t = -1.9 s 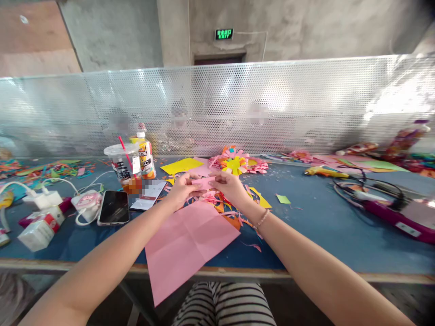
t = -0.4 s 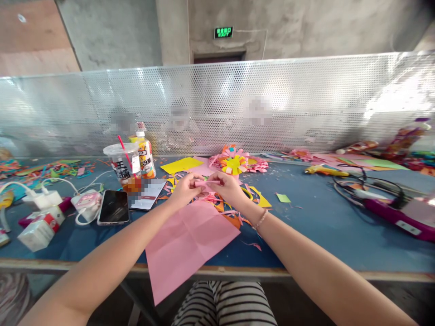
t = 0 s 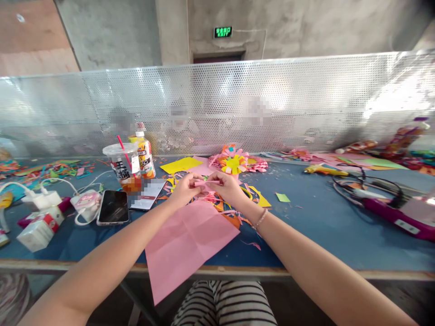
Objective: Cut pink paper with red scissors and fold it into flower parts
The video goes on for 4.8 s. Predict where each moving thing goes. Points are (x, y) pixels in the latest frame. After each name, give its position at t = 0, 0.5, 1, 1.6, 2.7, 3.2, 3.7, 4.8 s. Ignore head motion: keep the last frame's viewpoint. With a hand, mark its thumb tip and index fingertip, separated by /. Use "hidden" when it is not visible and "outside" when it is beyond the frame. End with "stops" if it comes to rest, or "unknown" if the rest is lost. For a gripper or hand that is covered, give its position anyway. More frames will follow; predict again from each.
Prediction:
left hand: (206, 187)/(203, 180) (207, 187)/(203, 181) (206, 184)/(204, 184) (204, 183)/(204, 184) (203, 182)/(203, 182) (205, 185)/(206, 185) (205, 184)/(207, 186) (199, 181)/(196, 168)

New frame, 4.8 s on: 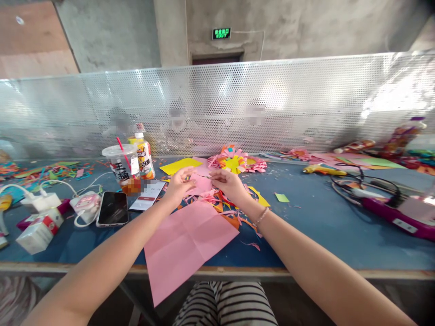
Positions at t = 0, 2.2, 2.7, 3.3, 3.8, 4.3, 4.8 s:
left hand: (198, 181)/(195, 169) (191, 174)/(191, 172) (191, 174)/(191, 172) (190, 173)/(191, 171) (192, 174)/(192, 173) stops

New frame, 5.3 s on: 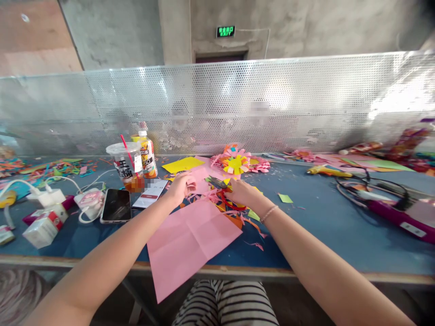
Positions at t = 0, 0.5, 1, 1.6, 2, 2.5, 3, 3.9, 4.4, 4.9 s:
small pink paper piece: (200, 187) (203, 183) (208, 182) (208, 186) (209, 182) (208, 183) (207, 184) (207, 182) (206, 180) (204, 181)
red scissors: (227, 187) (224, 198) stops
left hand: (195, 177)/(193, 176) (197, 180)/(205, 181) (203, 189)/(209, 181) (206, 187)/(206, 181) (204, 189)/(205, 181) (203, 183)/(203, 179) (201, 184)/(200, 179) (197, 181)/(200, 175) (203, 182)/(204, 172) (201, 181)/(204, 173)
right hand: (226, 192)/(230, 187) (214, 182)/(214, 180) (215, 184)/(210, 176) (210, 189)/(209, 172) (214, 180)/(215, 169) (212, 183)/(210, 183) (214, 181)/(213, 181) (223, 178)/(212, 176) (219, 180)/(212, 177) (211, 186)/(206, 177)

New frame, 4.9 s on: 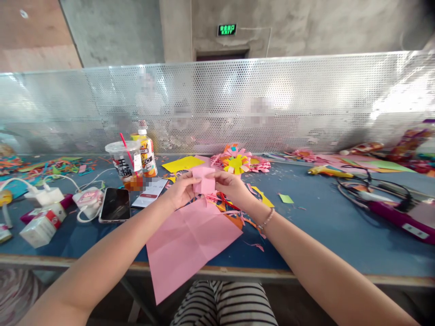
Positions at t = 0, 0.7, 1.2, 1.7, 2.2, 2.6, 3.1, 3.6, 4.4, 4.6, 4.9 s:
small pink paper piece: (204, 180) (205, 181) (207, 181) (209, 182) (209, 185) (208, 184) (208, 183) (210, 183) (214, 192) (214, 192) (217, 188)
left hand: (202, 180)/(204, 172) (204, 182)/(205, 173) (204, 182)/(205, 173) (206, 185)/(206, 173) (207, 186)/(205, 179) (206, 187)/(208, 176) (206, 185)/(208, 175) (207, 184)/(207, 175) (208, 187)/(208, 182) (209, 188)/(208, 182) (208, 185)/(206, 178)
right hand: (212, 186)/(206, 177) (214, 184)/(209, 180) (215, 182)/(210, 178) (213, 183)/(212, 181) (213, 186)/(215, 186) (213, 186)/(212, 182) (214, 184)/(210, 182) (213, 184)/(212, 180) (212, 188)/(216, 187) (212, 189)/(217, 187) (214, 188)/(214, 181)

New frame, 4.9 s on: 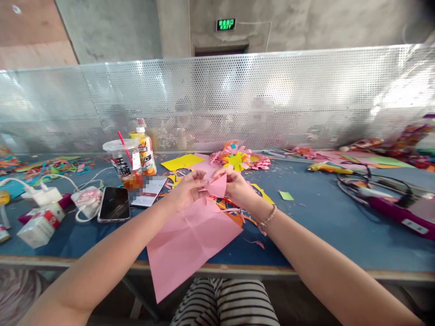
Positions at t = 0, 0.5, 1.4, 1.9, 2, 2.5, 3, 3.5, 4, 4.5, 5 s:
small pink paper piece: (217, 186) (211, 180) (211, 186) (210, 186) (210, 186) (209, 186) (212, 189) (212, 187) (207, 181) (206, 175) (210, 176)
right hand: (214, 186)/(214, 178) (213, 184)/(207, 168) (214, 181)/(208, 174) (213, 179)/(210, 175) (213, 179)/(210, 174) (213, 174)/(208, 175) (213, 177)/(212, 180) (212, 175)/(211, 178) (213, 175)/(211, 175) (217, 176)/(213, 170) (223, 179)/(211, 169)

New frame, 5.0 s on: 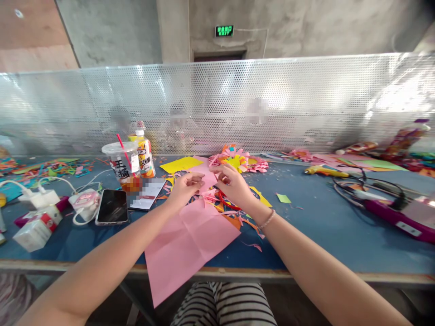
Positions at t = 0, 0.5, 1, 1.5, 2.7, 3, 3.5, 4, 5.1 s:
right hand: (221, 182)/(210, 172) (219, 180)/(207, 175) (219, 182)/(206, 178) (220, 183)/(207, 179) (217, 180)/(207, 179) (216, 182)/(206, 176) (220, 182)/(207, 180) (220, 183)/(207, 180) (211, 182)/(208, 181)

